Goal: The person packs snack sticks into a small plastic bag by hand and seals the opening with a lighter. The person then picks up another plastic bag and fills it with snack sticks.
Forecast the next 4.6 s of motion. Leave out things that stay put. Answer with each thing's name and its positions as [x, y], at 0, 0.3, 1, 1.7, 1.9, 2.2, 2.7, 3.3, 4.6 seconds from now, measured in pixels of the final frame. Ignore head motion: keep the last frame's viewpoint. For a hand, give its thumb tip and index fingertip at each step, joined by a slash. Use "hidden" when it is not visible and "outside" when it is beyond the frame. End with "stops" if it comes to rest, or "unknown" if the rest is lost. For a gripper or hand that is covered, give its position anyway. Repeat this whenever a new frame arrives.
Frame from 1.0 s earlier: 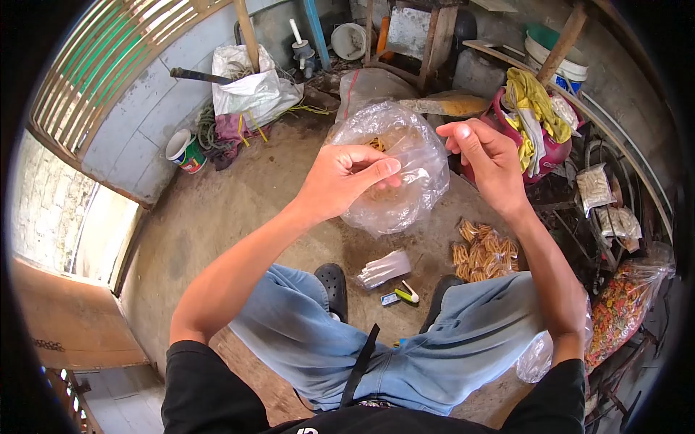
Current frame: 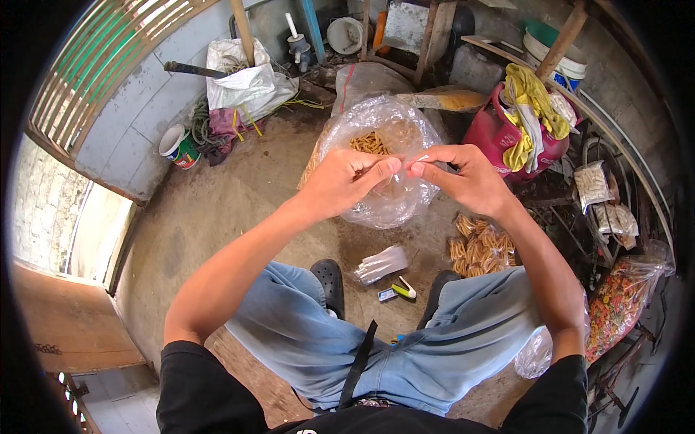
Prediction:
small clear plastic bag: [400, 179] [394, 165] [394, 156] [387, 141] [389, 139] [388, 132] [384, 148] [376, 170] [375, 137]
left hand: [393, 167]/[393, 167] [401, 174]/[389, 125] [382, 155]/[385, 149] [379, 153]/[377, 142] [376, 150]/[375, 150] [372, 142]/[367, 160] [367, 138]/[357, 169] [368, 173]/[368, 125] [361, 164]/[351, 135]
right hand: [419, 171]/[410, 163] [425, 149]/[410, 143] [428, 166]/[415, 143] [431, 142]/[411, 129] [429, 145]/[413, 124] [426, 151]/[414, 123] [420, 163]/[401, 142] [405, 178]/[387, 161] [417, 151]/[398, 135]

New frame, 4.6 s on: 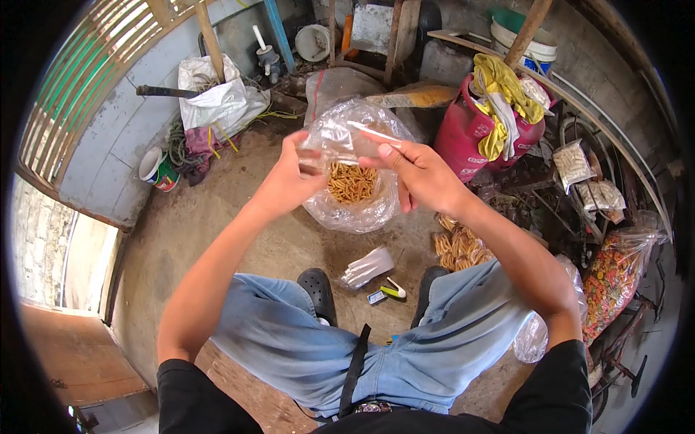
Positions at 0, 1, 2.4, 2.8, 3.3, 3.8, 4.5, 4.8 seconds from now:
small clear plastic bag: [341, 143] [330, 162] [329, 138] [335, 125] [333, 123] stops
left hand: [330, 171]/[319, 144] [328, 134]/[323, 142] [326, 113]/[326, 125] [332, 102]/[336, 115] [330, 99]/[331, 111] stops
right hand: [383, 153]/[363, 139] [357, 194]/[340, 160] [350, 184]/[350, 182] [339, 173]/[339, 170] [340, 176]/[342, 172] [351, 186]/[353, 187] [354, 183]/[353, 181] [345, 165]/[346, 163]

